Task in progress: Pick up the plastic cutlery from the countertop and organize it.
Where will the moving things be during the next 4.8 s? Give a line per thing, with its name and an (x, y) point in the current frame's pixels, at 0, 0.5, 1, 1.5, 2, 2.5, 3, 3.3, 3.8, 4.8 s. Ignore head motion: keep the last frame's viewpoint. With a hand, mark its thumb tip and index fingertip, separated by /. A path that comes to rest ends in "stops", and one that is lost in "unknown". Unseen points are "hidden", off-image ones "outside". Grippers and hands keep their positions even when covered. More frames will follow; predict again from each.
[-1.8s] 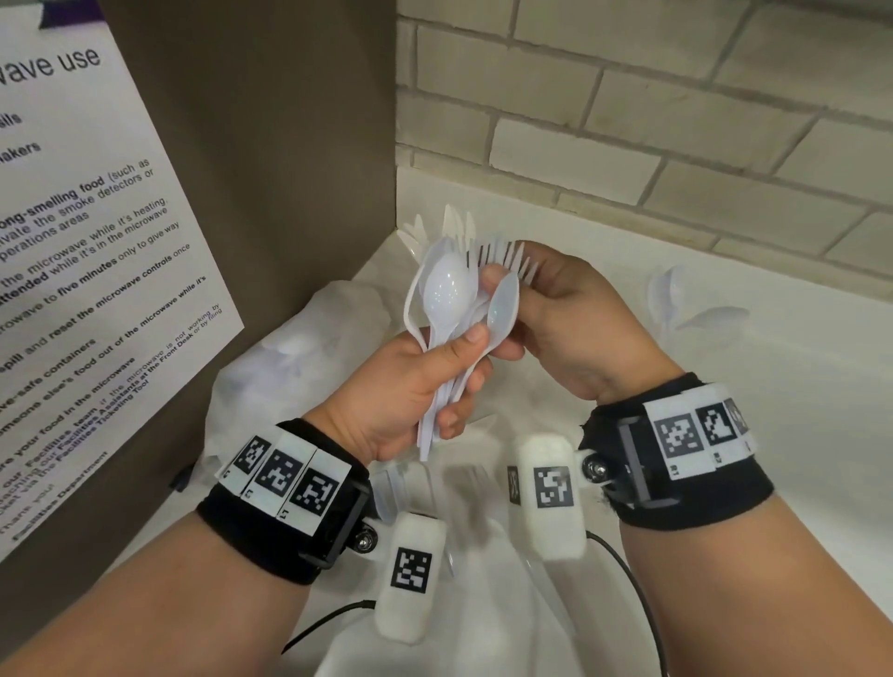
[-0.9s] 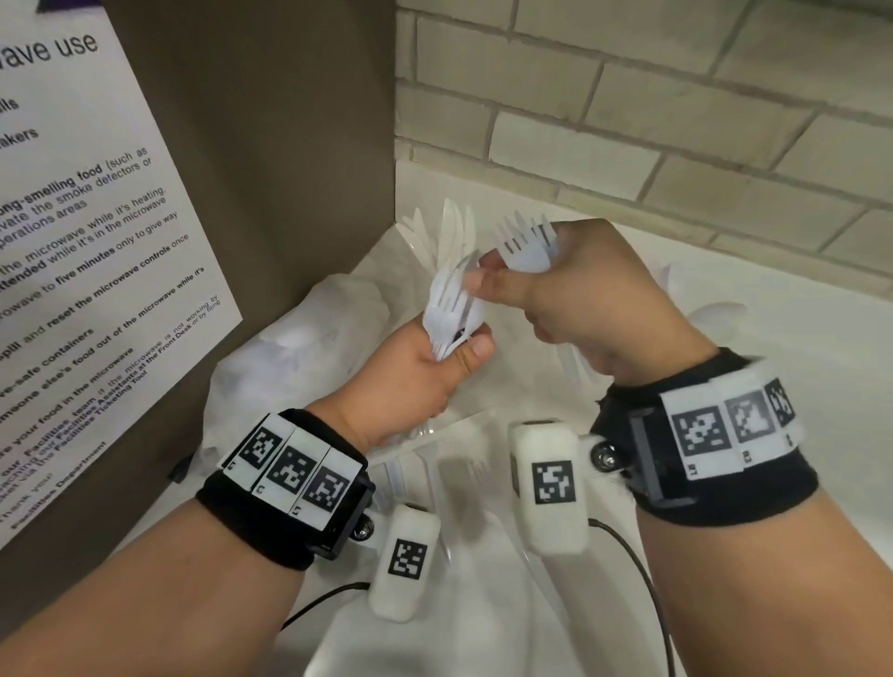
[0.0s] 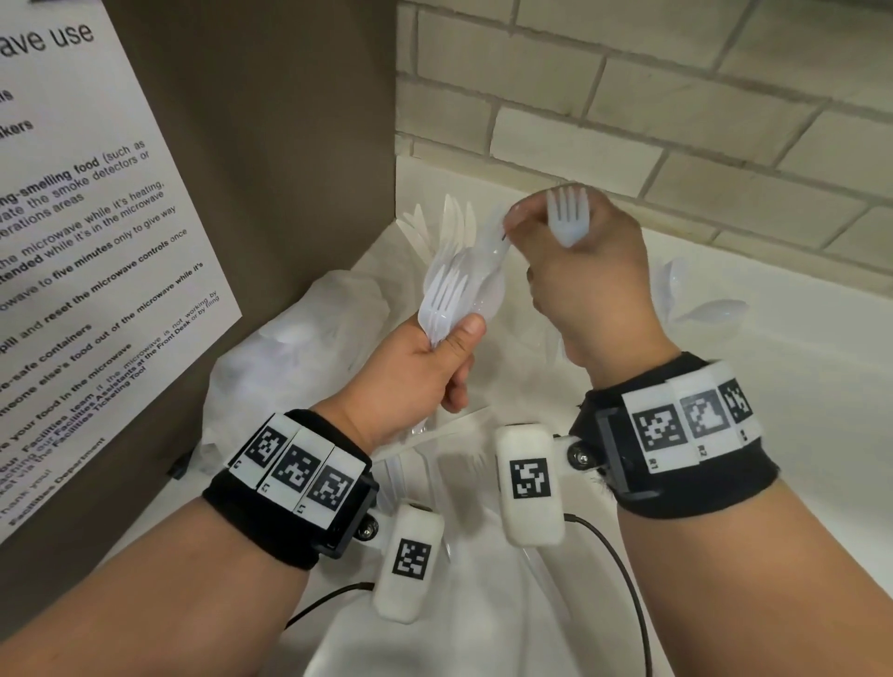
bunch of white plastic spoons: (449, 304) (443, 303) (450, 288) (465, 287) (466, 292) (460, 297) (468, 307) (473, 303) (471, 290) (472, 300)
bunch of white plastic forks: (568, 244) (611, 197) (510, 267) (555, 248) (548, 250) (521, 266) (540, 256) (555, 261) (553, 265) (678, 163)
left hand: (478, 311)/(474, 350) (467, 313)/(452, 315) (478, 316)/(451, 290) (478, 311)/(468, 295) (483, 314)/(480, 292) (481, 316)/(475, 284) (488, 334)/(478, 324) (507, 343)/(469, 325) (481, 303)/(464, 329) (463, 311)/(456, 337)
right hand: (517, 210)/(515, 216) (573, 175)/(577, 159) (454, 281)/(465, 275) (496, 213)/(506, 231) (492, 238)/(545, 137) (468, 242)/(471, 222) (482, 254)/(484, 232) (499, 257)/(496, 238) (497, 265)/(494, 243) (676, 109)/(682, 95)

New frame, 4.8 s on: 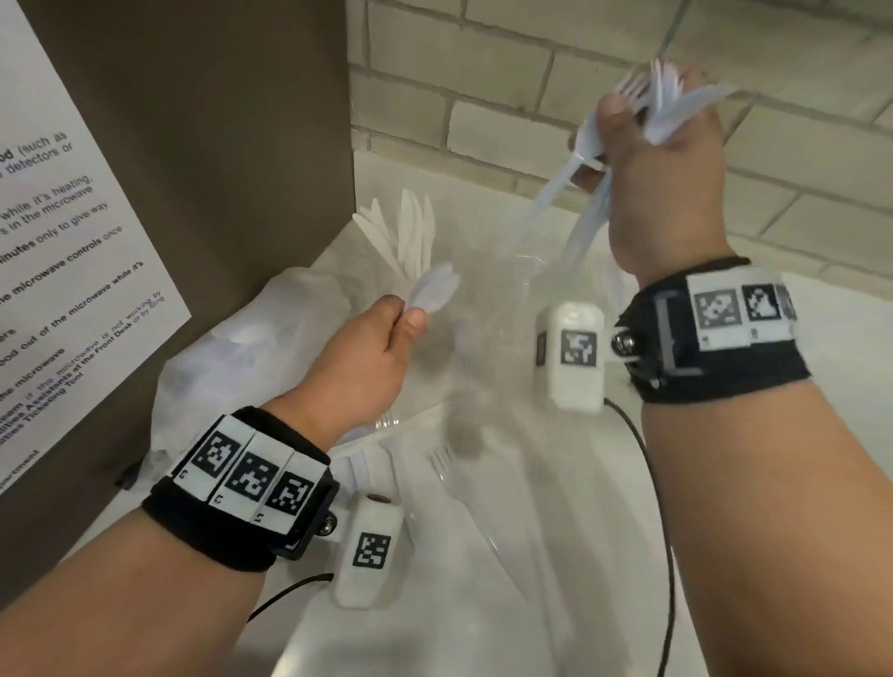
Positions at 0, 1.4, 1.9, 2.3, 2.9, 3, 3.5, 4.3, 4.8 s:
bunch of white plastic spoons: (430, 293) (648, 252) (616, 297) stops
bunch of white plastic forks: (614, 154) (512, 285) stops
bunch of mixed plastic cutlery: (377, 461) (377, 461) (377, 461) (377, 461) (377, 461) (377, 461) (398, 486) (387, 468) (387, 467)
clear plastic fork: (474, 516) (474, 516) (474, 516) (474, 516) (474, 516) (474, 516) (432, 470) hidden hidden
clear plastic spoon: hidden hidden (466, 367) (476, 394) (493, 444) (493, 493) (448, 472) hidden hidden
left hand: (419, 304)/(415, 331) (504, 384)/(495, 354) (394, 420)/(416, 403) (336, 401)/(358, 384) (339, 517)/(307, 429) (340, 513)/(302, 467) (376, 475)/(336, 448) (396, 528)/(347, 437) (388, 520)/(340, 437)
right hand: (612, 103)/(618, 88) (677, 229)/(659, 213) (650, 264)/(670, 239) (454, 360)/(451, 356) (495, 458)/(493, 432) (497, 503)/(490, 484) (422, 472)/(443, 466) (388, 366)/(424, 371) (394, 347)/(423, 364)

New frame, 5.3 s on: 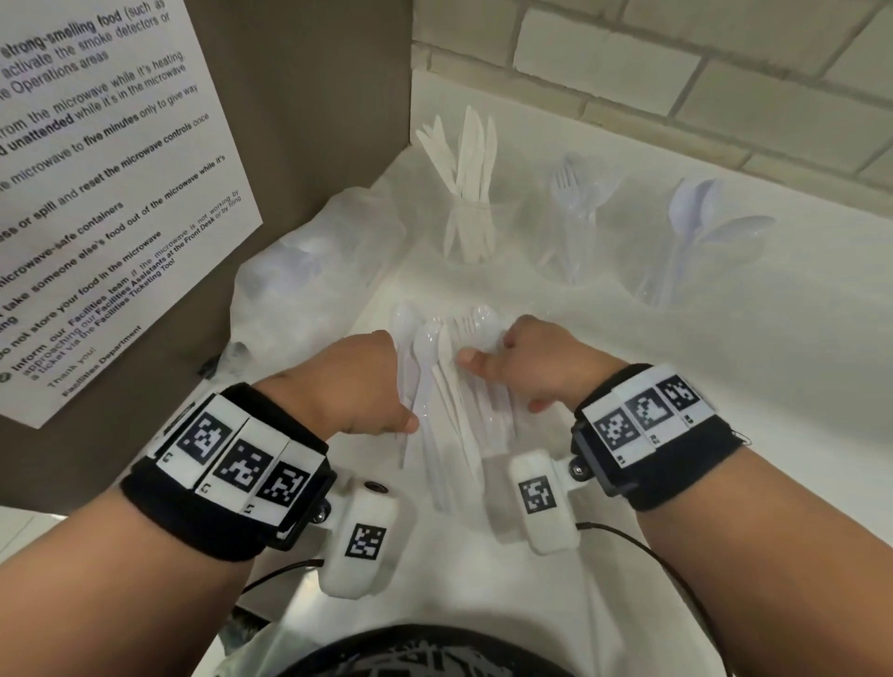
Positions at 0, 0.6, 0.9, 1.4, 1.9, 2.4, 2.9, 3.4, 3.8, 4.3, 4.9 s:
bunch of mixed plastic cutlery: (449, 398) (444, 367) (439, 360) (548, 168) (506, 171) (510, 161) (433, 209) (447, 181) (374, 191) (412, 222) (432, 229)
pair of white plastic knives: hidden hidden hidden hidden hidden hidden hidden hidden hidden (455, 166) (559, 128)
left hand: (416, 427)/(387, 377) (421, 395)/(445, 370) (424, 404)/(457, 387) (438, 269)/(478, 316) (445, 249)/(490, 230) (369, 174)/(455, 205) (473, 208)/(465, 182) (507, 199)/(499, 180) (420, 186)/(433, 204) (459, 222)/(463, 248) (467, 243)/(453, 244)
right hand: (456, 350)/(506, 356) (446, 389)/(474, 350) (445, 374)/(465, 351) (503, 192)/(509, 157) (434, 214)/(441, 166) (452, 234)/(450, 224) (417, 291)/(415, 289) (414, 279)/(441, 295) (450, 209)/(462, 247) (461, 140)/(460, 151) (524, 47)/(521, 83)

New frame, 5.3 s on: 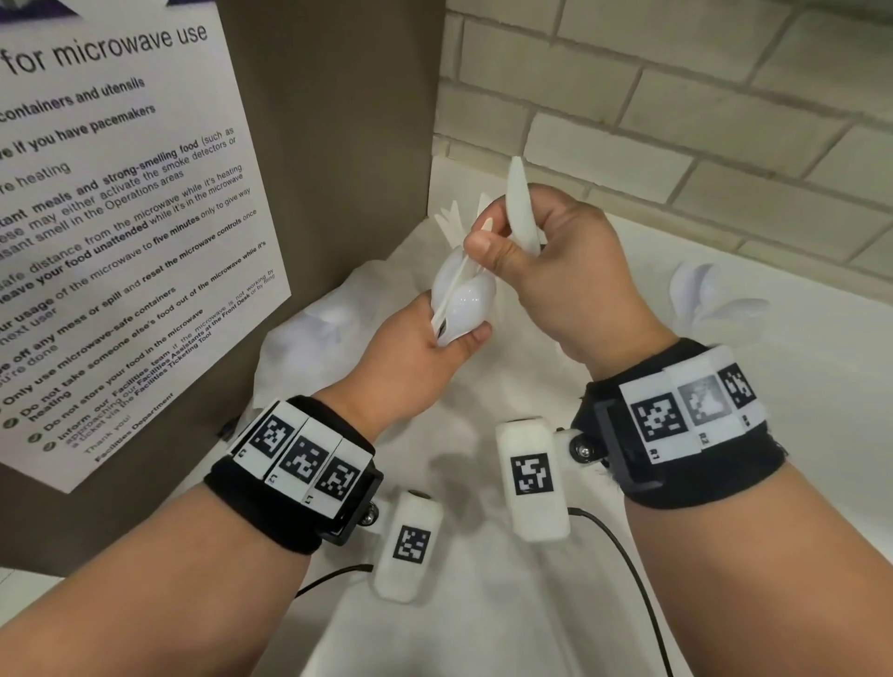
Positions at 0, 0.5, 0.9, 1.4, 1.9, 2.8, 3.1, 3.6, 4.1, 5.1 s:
bunch of mixed plastic cutlery: (458, 304) (460, 301) (427, 301) (412, 283) (450, 301) (484, 335) (486, 333) (507, 338) (495, 310) (561, 339)
pair of white plastic knives: (522, 223) (514, 218) (618, 129) (484, 232) (510, 254) stops
small bunch of translucent plastic forks: hidden hidden hidden hidden (464, 256) (480, 290) (499, 272) (540, 261) (672, 202) hidden
left hand: (488, 317)/(472, 304) (489, 317)/(476, 310) (457, 313)/(451, 324) (441, 291)/(438, 326) (481, 294)/(485, 330) (492, 316)/(541, 356) (501, 326)/(521, 360) (517, 333)/(535, 371) (512, 303)/(501, 345) (549, 362)/(567, 366)
right hand: (466, 235)/(477, 233) (489, 193)/(491, 206) (652, 56)/(628, 62) (485, 183)/(499, 182) (479, 227)/(477, 239) (478, 278)/(479, 270) (511, 228)/(514, 227) (546, 212)/(526, 231) (722, 131)/(694, 127) (545, 321)/(556, 255)

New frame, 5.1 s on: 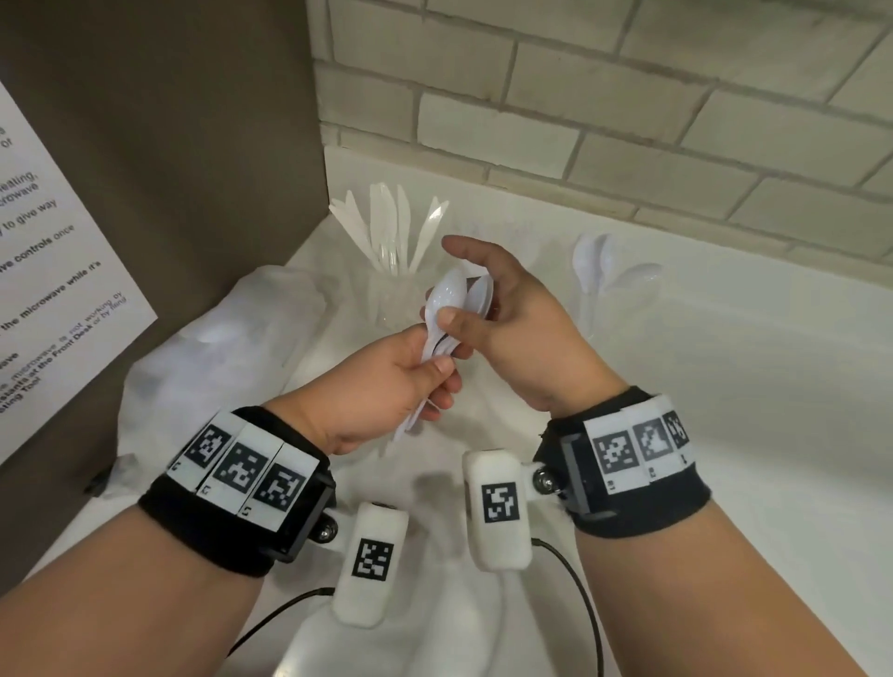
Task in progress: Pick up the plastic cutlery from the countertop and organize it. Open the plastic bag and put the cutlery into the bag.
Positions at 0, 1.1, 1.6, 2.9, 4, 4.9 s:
bunch of mixed plastic cutlery: (445, 332) (657, 225) (592, 255) (593, 279) stops
frosted plastic bag with black zipper: (216, 356) (216, 356) (252, 343) (367, 400) (396, 398) (429, 377)
left hand: (450, 355)/(467, 357) (416, 351)/(385, 303) (301, 380)/(316, 331) (329, 324)/(334, 320) (434, 347)/(476, 335) (333, 290)/(365, 280)
right hand: (438, 313)/(441, 243) (659, 217)/(692, 171) (600, 270)/(610, 237) (403, 385)/(405, 351) (500, 383)/(505, 379) (475, 307)/(478, 278)

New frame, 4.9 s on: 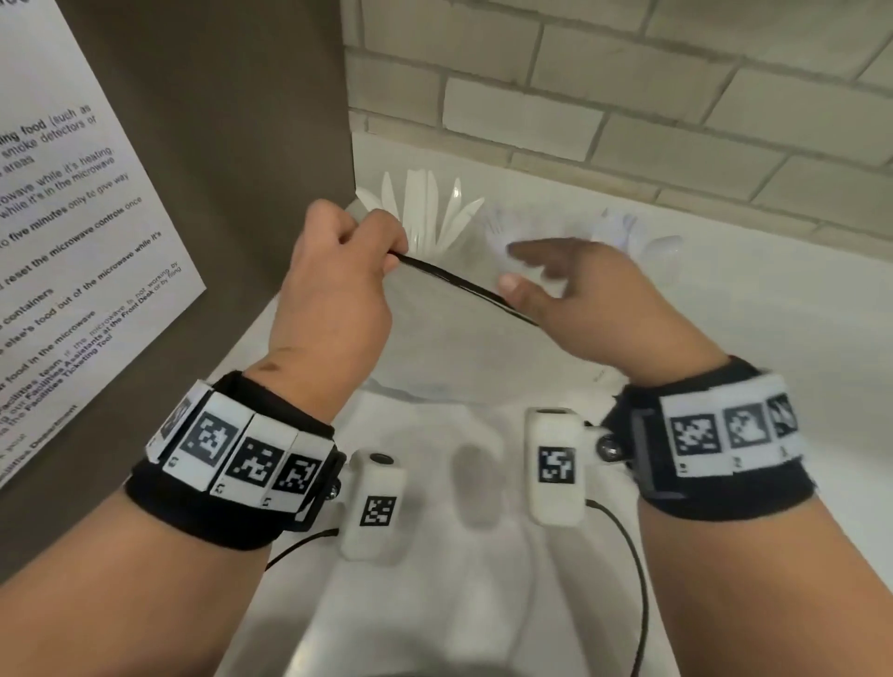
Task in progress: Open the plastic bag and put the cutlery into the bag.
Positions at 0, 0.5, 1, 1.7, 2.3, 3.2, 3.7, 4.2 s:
frosted plastic bag with black zipper: (460, 339) (443, 341) (435, 336) (440, 373) (437, 385) (428, 406) (443, 406) (426, 384)
left hand: (371, 259)/(401, 250) (417, 269)/(413, 294) (408, 284)/(421, 289) (447, 366)/(431, 358) (387, 419)/(411, 310) (407, 390)/(368, 370) (386, 319)/(390, 317) (354, 351)/(392, 351)
right hand: (503, 276)/(505, 251) (432, 279)/(449, 300) (453, 315)/(459, 288) (471, 358)/(440, 238) (492, 358)/(458, 305) (454, 421)/(449, 359) (506, 352)/(469, 360) (515, 350)/(464, 318)

